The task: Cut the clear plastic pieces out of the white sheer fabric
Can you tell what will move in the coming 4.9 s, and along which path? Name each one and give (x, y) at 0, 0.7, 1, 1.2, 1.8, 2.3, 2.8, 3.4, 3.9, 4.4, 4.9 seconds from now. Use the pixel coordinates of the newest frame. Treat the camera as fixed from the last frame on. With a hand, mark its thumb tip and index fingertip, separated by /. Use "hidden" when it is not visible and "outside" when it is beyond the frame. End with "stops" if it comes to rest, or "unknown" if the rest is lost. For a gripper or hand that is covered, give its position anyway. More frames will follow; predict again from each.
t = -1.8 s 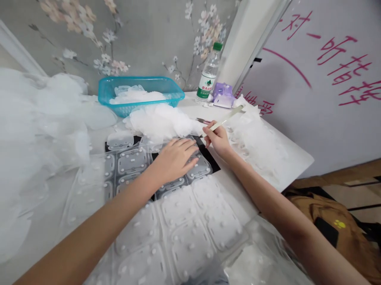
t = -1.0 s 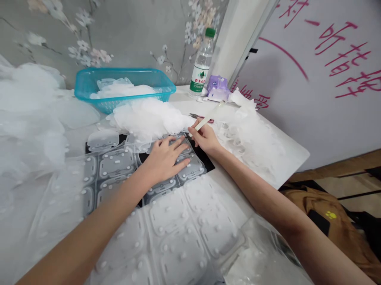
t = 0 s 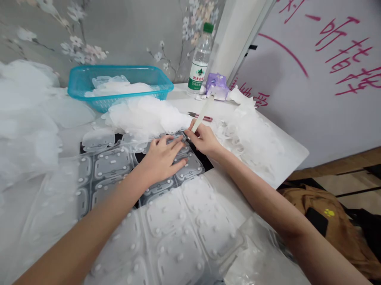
white-handled craft knife: (202, 116) (205, 129) (207, 136) (205, 138) (219, 129) (202, 136) (209, 129) (205, 143) (214, 148) (207, 132) (187, 145)
left hand: (186, 159)/(184, 148) (177, 156)/(182, 142) (178, 158)/(183, 142) (178, 157)/(183, 142) (185, 162)/(183, 140) unknown
right hand: (186, 131)/(192, 135) (185, 148)/(185, 145) (187, 152)/(185, 153) (186, 153)/(184, 154) (194, 147)/(192, 146) (184, 154)/(181, 152) (190, 151)/(188, 151) (190, 170)/(188, 170) (194, 168)/(193, 172) (180, 151)/(186, 153) (171, 161)/(174, 163)

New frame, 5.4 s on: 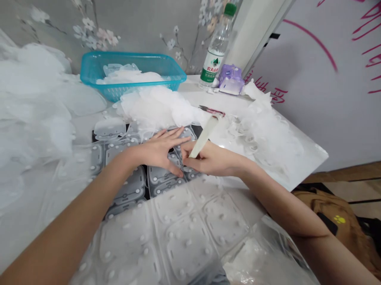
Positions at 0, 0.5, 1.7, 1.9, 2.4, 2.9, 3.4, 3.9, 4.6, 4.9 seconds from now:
white-handled craft knife: (202, 139) (207, 143) (228, 118) (227, 118) (227, 123) (238, 125) (217, 138) (218, 138) (217, 135) (222, 129)
left hand: (183, 177)/(190, 136) (185, 152)/(188, 137) (195, 153)/(200, 143) (195, 153)/(200, 144) (196, 154)/(201, 143) (196, 151)/(202, 142) (199, 152)/(200, 142) (198, 154)/(199, 142) (199, 152)/(199, 141) (195, 148)/(196, 139)
right hand: (186, 161)/(192, 165) (186, 158)/(192, 161) (206, 141)/(210, 141) (204, 141)/(208, 141) (209, 150)/(214, 149) (213, 152)/(216, 152) (201, 165)/(199, 165) (201, 167)/(200, 166) (206, 163)/(204, 165) (206, 157)/(205, 158)

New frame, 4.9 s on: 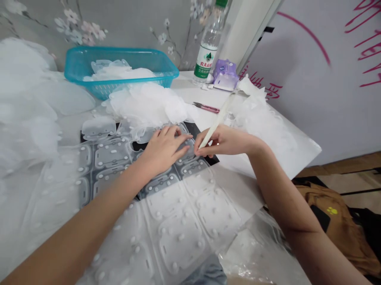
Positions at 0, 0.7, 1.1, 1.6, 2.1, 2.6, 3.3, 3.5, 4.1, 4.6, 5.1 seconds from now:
white-handled craft knife: (214, 127) (218, 136) (218, 121) (197, 123) (198, 120) (206, 127) (168, 143) (172, 142) (184, 136) (180, 143) (179, 142)
left hand: (188, 147)/(189, 137) (178, 137)/(179, 125) (176, 168)/(179, 145) (181, 178)/(182, 143) (180, 178)/(184, 144) (160, 175)/(157, 157) (154, 192)/(147, 162) stops
right hand: (198, 155)/(198, 156) (181, 174)/(203, 170) (184, 133)/(202, 141) (167, 148)/(188, 149) (172, 147)/(195, 144) (182, 142)/(186, 139) (152, 175)/(150, 173) (156, 172)/(155, 172) (165, 166)/(165, 165) (159, 170)/(158, 169) (159, 171)/(159, 169)

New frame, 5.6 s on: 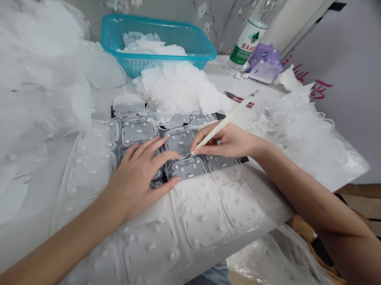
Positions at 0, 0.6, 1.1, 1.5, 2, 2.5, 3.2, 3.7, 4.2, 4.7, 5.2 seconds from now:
white-handled craft knife: (221, 125) (222, 129) (233, 123) (222, 144) (222, 140) (229, 153) (258, 152) (239, 156) (194, 120) (191, 125) (187, 126)
left hand: (178, 177)/(178, 157) (178, 177)/(180, 160) (183, 192)/(183, 156) (179, 182)/(178, 147) (182, 188)/(181, 147) (183, 195)/(181, 146) (183, 194)/(180, 145) (184, 195)/(179, 143) (178, 179)/(171, 148) (162, 161)/(169, 147) (162, 160)/(166, 147)
right hand: (196, 155)/(193, 154) (197, 156)/(192, 155) (203, 152)/(202, 154) (194, 163)/(195, 161) (197, 163)/(196, 162) (198, 174)/(198, 180) (216, 172)/(213, 178) (203, 175)/(206, 181) (169, 148)/(177, 155) (169, 150)/(174, 158) (166, 152)/(171, 159)

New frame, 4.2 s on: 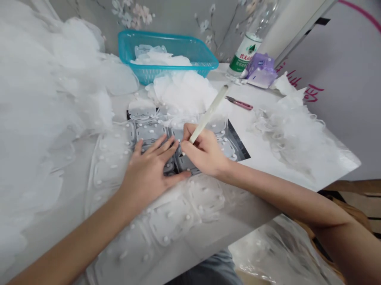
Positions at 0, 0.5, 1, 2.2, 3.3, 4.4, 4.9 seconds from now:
white-handled craft knife: (205, 120) (202, 124) (199, 125) (204, 138) (240, 121) (237, 126) (233, 121)
left hand: (189, 172)/(181, 145) (175, 157)/(180, 145) (175, 156)/(178, 145) (175, 155)/(176, 147) (192, 179)/(201, 162) (198, 158)/(199, 144) (197, 157)/(202, 151)
right hand: (183, 144)/(191, 149) (182, 146)/(188, 152) (180, 147)/(186, 153) (188, 158)/(198, 163) (211, 137)/(218, 142) (213, 146)/(222, 151) (213, 144)/(223, 148)

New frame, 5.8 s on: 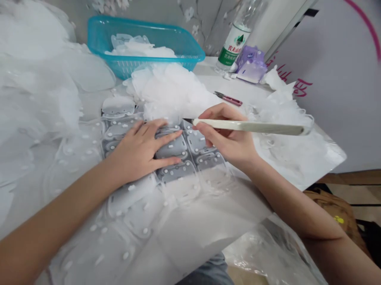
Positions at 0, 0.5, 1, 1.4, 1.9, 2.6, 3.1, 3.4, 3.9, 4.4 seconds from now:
white-handled craft knife: (244, 126) (215, 138) (204, 144) (226, 133) (209, 141) (210, 141) (207, 145) (218, 138) (210, 144) (222, 136)
white sheer sheet with clear plastic pieces: (157, 174) (159, 180) stops
left hand: (180, 159)/(181, 133) (183, 174)/(184, 140) (183, 176)/(185, 144) (184, 174)/(184, 139) unknown
right hand: (197, 126)/(202, 123) (183, 158)/(188, 155) (178, 163)/(179, 161) (195, 157)/(196, 156) (182, 164)/(183, 160) (184, 163)/(185, 160) (182, 165)/(182, 163) (190, 161)/(192, 159) (183, 164)/(184, 162) (194, 161)/(195, 159)

